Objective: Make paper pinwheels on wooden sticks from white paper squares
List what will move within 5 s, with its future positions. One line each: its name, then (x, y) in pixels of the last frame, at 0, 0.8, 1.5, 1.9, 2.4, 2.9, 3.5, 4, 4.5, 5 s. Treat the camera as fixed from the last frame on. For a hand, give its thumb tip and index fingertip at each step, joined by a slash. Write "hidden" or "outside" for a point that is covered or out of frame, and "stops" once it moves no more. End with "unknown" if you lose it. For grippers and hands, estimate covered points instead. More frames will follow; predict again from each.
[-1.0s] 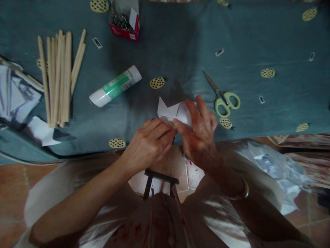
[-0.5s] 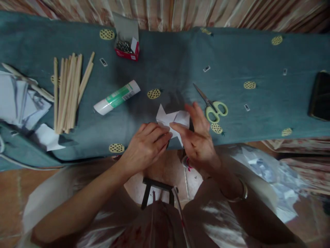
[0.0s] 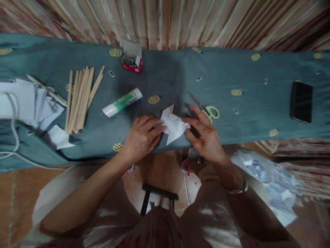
left hand: (160, 133)/(166, 128) (163, 132)/(165, 130) (165, 128)/(165, 128) (165, 125)/(165, 126) (167, 122)/(164, 124) (168, 121)/(164, 125) (170, 121)/(163, 124) (170, 120)/(163, 124) (173, 119)/(164, 124) (164, 117)/(162, 115)
right hand: (187, 130)/(181, 122) (191, 134)/(183, 126) (185, 130)/(173, 119) (184, 128)/(173, 120) (184, 128)/(171, 120) (184, 127)/(173, 120) (183, 127)/(173, 120) (183, 127)/(173, 121) (180, 129)/(169, 121) (172, 136)/(170, 123)

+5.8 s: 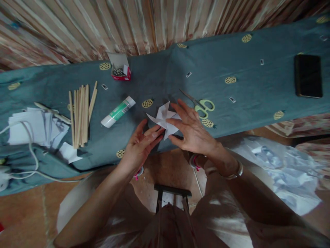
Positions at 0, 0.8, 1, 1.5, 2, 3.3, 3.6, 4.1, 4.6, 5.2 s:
left hand: (158, 133)/(150, 119) (160, 125)/(155, 113) (161, 122)/(156, 113) (166, 119)/(164, 119) (165, 120)/(164, 117) (169, 119)/(165, 116) (168, 120)/(164, 117) (163, 123)/(161, 119) (170, 125)/(166, 123) (172, 126)/(168, 122)
right hand: (172, 135)/(165, 122) (171, 134)/(166, 121) (170, 134)/(165, 120) (167, 137)/(162, 120) (167, 138)/(160, 122) (168, 137)/(161, 119) (175, 134)/(167, 116) (185, 135)/(174, 129) (179, 134)/(172, 134) (176, 129)/(173, 130)

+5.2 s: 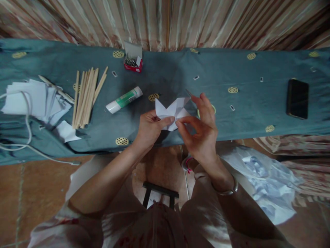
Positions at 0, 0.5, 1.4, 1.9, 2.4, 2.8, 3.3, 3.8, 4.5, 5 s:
right hand: (179, 123)/(176, 123) (179, 122)/(177, 125) (178, 122)/(178, 125) (183, 120)/(184, 119) (189, 108)/(183, 118) (180, 116)/(181, 122) (183, 114)/(179, 133) (179, 117)/(179, 129) stops

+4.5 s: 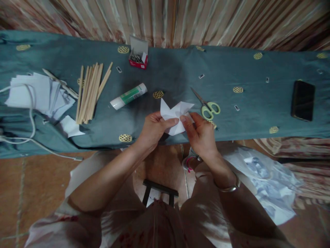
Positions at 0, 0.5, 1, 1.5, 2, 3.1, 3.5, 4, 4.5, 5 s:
white paper pinwheel: (178, 118) (178, 118) (178, 118) (179, 119) (179, 119) (178, 120) (177, 120) (172, 118) (169, 116) (167, 114)
left hand: (183, 121)/(177, 118) (183, 121)/(178, 118) (184, 120)/(178, 119) (183, 121)/(178, 119) (183, 122)/(178, 119) (184, 123)/(178, 120) (183, 123)/(178, 119) (176, 119)/(172, 115) (173, 119)/(168, 114) (171, 117)/(166, 111)
right hand: (182, 117)/(184, 127) (183, 116)/(184, 127) (182, 118)/(184, 128) (183, 119)/(185, 128) (182, 119)/(185, 128) (181, 119)/(185, 128) (181, 119)/(185, 128) (178, 114)/(178, 120) (170, 119)/(174, 119) (167, 116)/(170, 115)

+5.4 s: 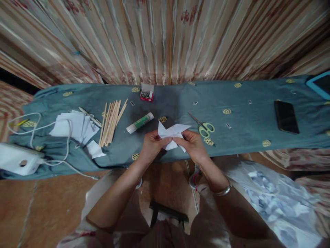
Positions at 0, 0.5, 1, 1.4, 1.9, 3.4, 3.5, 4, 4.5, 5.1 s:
white paper pinwheel: (172, 137) (170, 138) (155, 129) (137, 120) (141, 123) (138, 122) (138, 122) (152, 124) (159, 124) (158, 126)
left hand: (175, 139)/(171, 135) (174, 140)/(169, 137) (157, 129)/(153, 125) (138, 122)/(133, 119) (140, 124)/(136, 120) (138, 123)/(134, 119) (138, 123)/(134, 119) (154, 125)/(150, 121) (161, 125)/(157, 122) (160, 127)/(155, 123)
right hand: (171, 139)/(173, 137) (171, 139)/(172, 137) (170, 121)/(170, 123) (149, 96)/(146, 97) (146, 96)/(144, 96) (152, 93)/(150, 96) (159, 102)/(157, 105) (177, 138)/(175, 139) (174, 140)/(172, 138) (173, 142)/(170, 143)

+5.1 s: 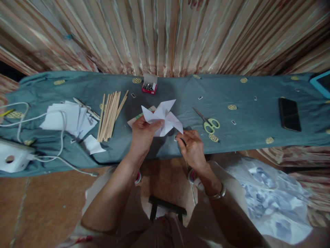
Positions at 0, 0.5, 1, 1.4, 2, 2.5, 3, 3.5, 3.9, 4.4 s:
white paper pinwheel: (163, 120) (165, 120) (178, 126) (181, 128) stops
small metal thumbtack: (176, 137) (181, 139) (183, 134) (183, 131) stops
left hand: (166, 121)/(161, 117) (167, 121)/(163, 115) (180, 126)/(174, 119) (185, 131)/(178, 122) (185, 131)/(178, 123) (184, 131)/(178, 124) stops
right hand: (178, 137)/(173, 138) (182, 139)/(179, 139) (186, 135)/(185, 137) (185, 133)/(184, 134) stops

